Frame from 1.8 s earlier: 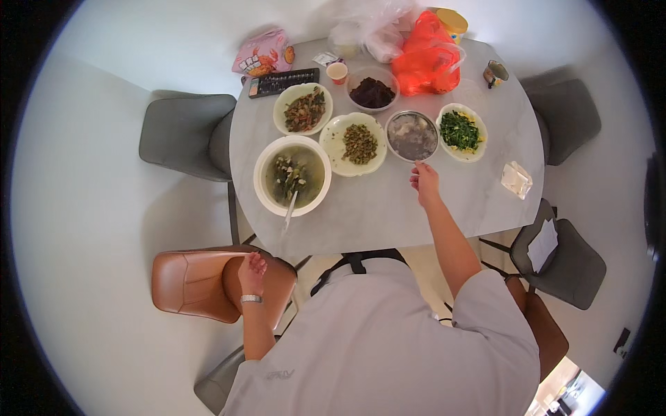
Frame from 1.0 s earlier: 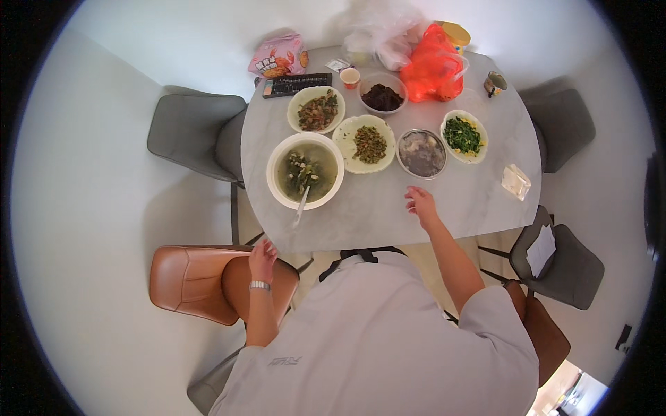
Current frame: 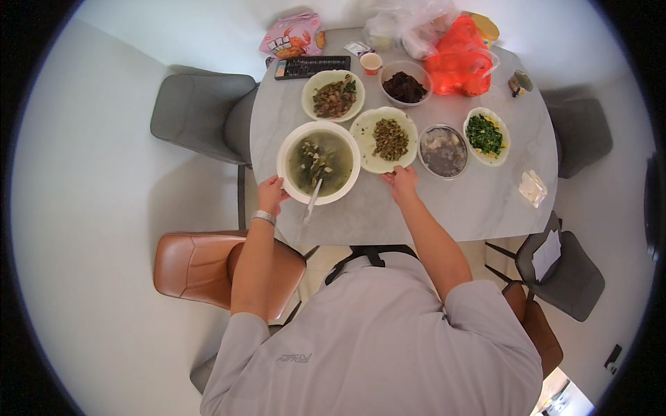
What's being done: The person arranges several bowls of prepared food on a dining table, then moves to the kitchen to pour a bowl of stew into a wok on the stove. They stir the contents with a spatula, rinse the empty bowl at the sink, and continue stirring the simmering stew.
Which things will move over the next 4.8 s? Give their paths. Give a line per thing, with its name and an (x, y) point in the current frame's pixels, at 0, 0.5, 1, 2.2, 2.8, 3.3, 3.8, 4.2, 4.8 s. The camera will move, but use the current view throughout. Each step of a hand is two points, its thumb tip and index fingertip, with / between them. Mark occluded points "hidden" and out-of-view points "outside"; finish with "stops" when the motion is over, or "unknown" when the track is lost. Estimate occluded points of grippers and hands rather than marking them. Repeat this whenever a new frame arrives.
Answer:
large white bowl of green soup: (318, 162) (310, 166) (320, 167) (416, 140) (396, 120) stops
pale plate of chopped green beans: (384, 139) (383, 137) (367, 125) (382, 158) (338, 164) (307, 159) (323, 144) (316, 142) (313, 149)
left hand: (282, 177)/(283, 174) (272, 180)/(273, 178) (283, 186)/(287, 183) (334, 151)/(352, 146) (238, 224)/(255, 212) (253, 306)/(269, 292) (256, 296)/(270, 284) (255, 286)/(272, 275) (294, 258)/(310, 255)
right hand: (395, 164)/(394, 160) (395, 164)/(392, 162) (385, 153)/(381, 150) (406, 187)/(399, 181) (371, 192)/(362, 185) (328, 179)/(326, 177) (339, 166)/(339, 163) (332, 178)/(332, 176) (435, 85)/(425, 91)

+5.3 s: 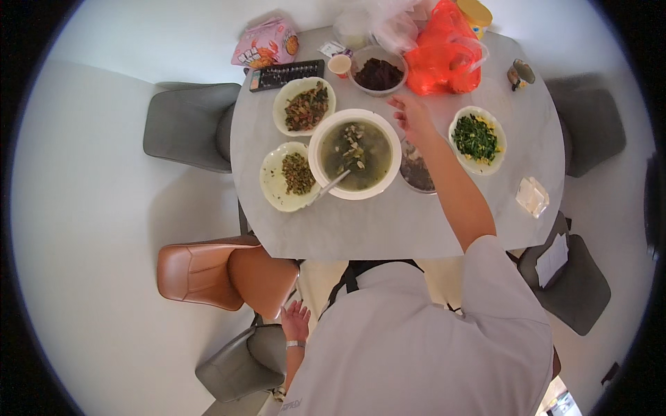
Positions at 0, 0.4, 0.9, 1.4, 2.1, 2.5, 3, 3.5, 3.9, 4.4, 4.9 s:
steel bowl of meat soup: (417, 170) (417, 170) (433, 166) (432, 165) (434, 154) (432, 140) (427, 123) stops
large white bowl of green soup: (355, 154) (355, 154) (358, 154) (361, 141) (365, 133) (359, 132) stops
plate of leafy greens and egg: (477, 140) (477, 140) (477, 140) (477, 140) (477, 140) (477, 140) (477, 140) (477, 140) (484, 143) (474, 162) (430, 184)
left hand: (280, 306)/(295, 301) (325, 252)/(331, 245) (348, 200)/(346, 188) (356, 192)/(352, 177) (366, 182)/(368, 171) (363, 219)/(371, 211) (355, 251)/(363, 243) (346, 256)/(355, 247) (340, 244)/(348, 235) stops
right hand: (398, 95)/(393, 96) (445, 195)/(438, 198) (436, 189)/(428, 192) (436, 190)/(428, 197) (442, 174)/(435, 182) (449, 159)/(450, 159) (450, 130)/(455, 126) (507, 174)/(504, 172) (492, 164)/(488, 165) (466, 189)/(463, 190) (424, 215)/(422, 218)

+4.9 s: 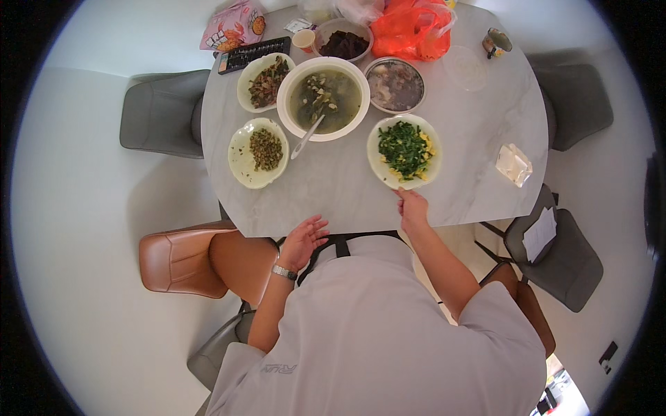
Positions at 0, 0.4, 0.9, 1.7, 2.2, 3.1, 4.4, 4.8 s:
plate of leafy greens and egg: (404, 151) (383, 151) (387, 156) hidden hidden hidden hidden hidden
left hand: (310, 224)/(320, 216) (304, 231)/(313, 222) (303, 269)/(308, 258) (389, 362)/(391, 358) (410, 350)/(409, 346) (371, 395)/(371, 392) outside outside
right hand: (400, 187)/(397, 190) (365, 184)/(363, 188) (338, 225)/(339, 229) (315, 322)/(323, 317) (300, 382)/(302, 378) (282, 369)/(282, 368) outside outside

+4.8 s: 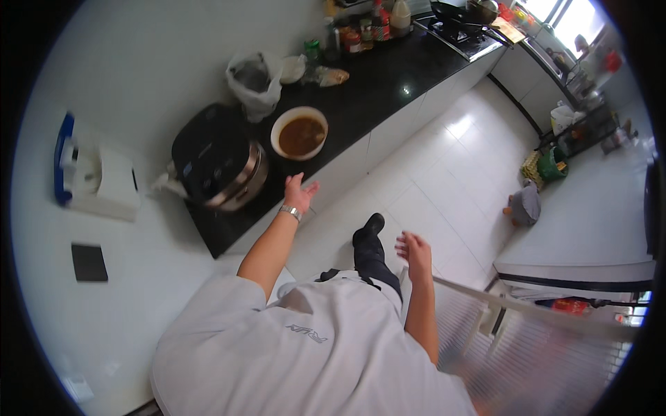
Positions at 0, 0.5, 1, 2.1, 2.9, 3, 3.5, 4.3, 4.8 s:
white stew bowl: (299, 133) (294, 139) (349, 100) (511, 27) (492, 20) (493, 20) (495, 21) (485, 10) (476, 2)
black stove knob: hidden hidden hidden (500, 18) (473, 43) (472, 45) (472, 41) (475, 37) (477, 35)
left hand: (300, 176)/(299, 174) (284, 170)/(285, 164) (333, 139)/(330, 135) (496, 38)/(493, 43) (493, 36)/(477, 37) (495, 37)/(479, 38) (497, 42)/(481, 42) (477, 28)/(465, 28) (464, 13)/(455, 16)
right hand: (406, 233)/(400, 232) (436, 174)/(432, 177) (475, 140)/(471, 145) (516, 43)/(510, 45) (469, 46)/(469, 45) (468, 46)/(469, 46) (472, 44)/(467, 42) (479, 26)/(481, 29) (492, 28)/(491, 29)

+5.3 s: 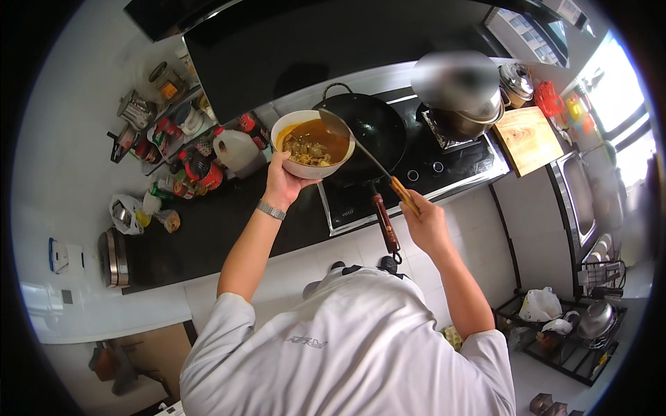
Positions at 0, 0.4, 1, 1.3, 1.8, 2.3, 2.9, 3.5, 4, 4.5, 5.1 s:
white stew bowl: (312, 144) (319, 136) (320, 131) (322, 128) (332, 130) (328, 124) (327, 122) (321, 121) (282, 137) (252, 222) (247, 221)
metal spatula with wooden handle: (373, 159) (364, 164) (363, 163) (368, 161) (371, 155) (371, 153) (367, 136) (375, 139) (406, 162) (382, 156) (365, 155)
left hand: (287, 151)/(300, 144) (298, 130)/(304, 131) (310, 120)/(287, 119) (315, 115)/(282, 110) (320, 112)/(293, 103) (318, 108)/(291, 97) (319, 110)/(293, 93) (305, 113)/(280, 96) (248, 151)/(263, 145) (239, 241)/(249, 231) (240, 238)/(249, 231)
right hand: (405, 205)/(405, 193) (387, 203)/(391, 199) (384, 199)/(387, 198) (387, 197)/(389, 194) (396, 192)/(397, 179) (411, 182)/(401, 161) (402, 170)/(395, 148) (414, 176)/(408, 153) (439, 196)/(438, 178) (419, 169)/(409, 154) (402, 175)/(398, 159)

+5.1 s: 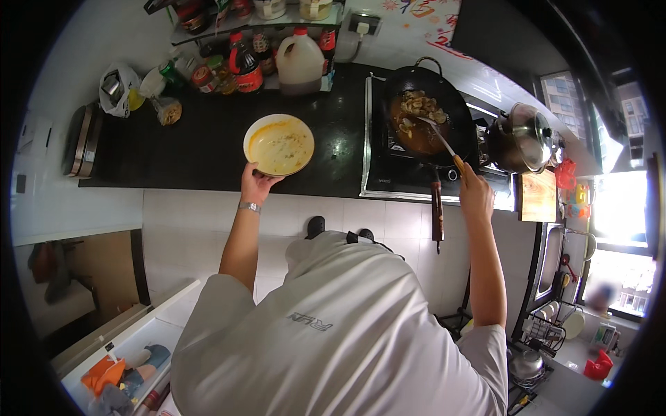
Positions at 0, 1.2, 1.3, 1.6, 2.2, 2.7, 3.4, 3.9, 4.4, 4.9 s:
metal spatula with wooden handle: (444, 142) (444, 135) (442, 139) (454, 144) (456, 140) (461, 144) (445, 155) (463, 149) (441, 153) (451, 147)
left hand: (256, 161)/(265, 155) (242, 223)/(243, 225) (250, 235)/(252, 239) (281, 269)/(279, 271) (291, 254)/(295, 257) (290, 253)/(295, 254) (285, 264)/(288, 265) (287, 266)/(290, 266) (295, 268)/(296, 266) (303, 271)/(303, 268)
right hand: (466, 178)/(468, 162) (462, 172)/(460, 158) (462, 178)/(461, 163) (475, 183)/(475, 167) (477, 177)/(477, 160) (467, 176)/(471, 168) (461, 188)/(463, 179) (468, 184)/(473, 175) (460, 189)/(463, 180) (467, 185)/(471, 178)

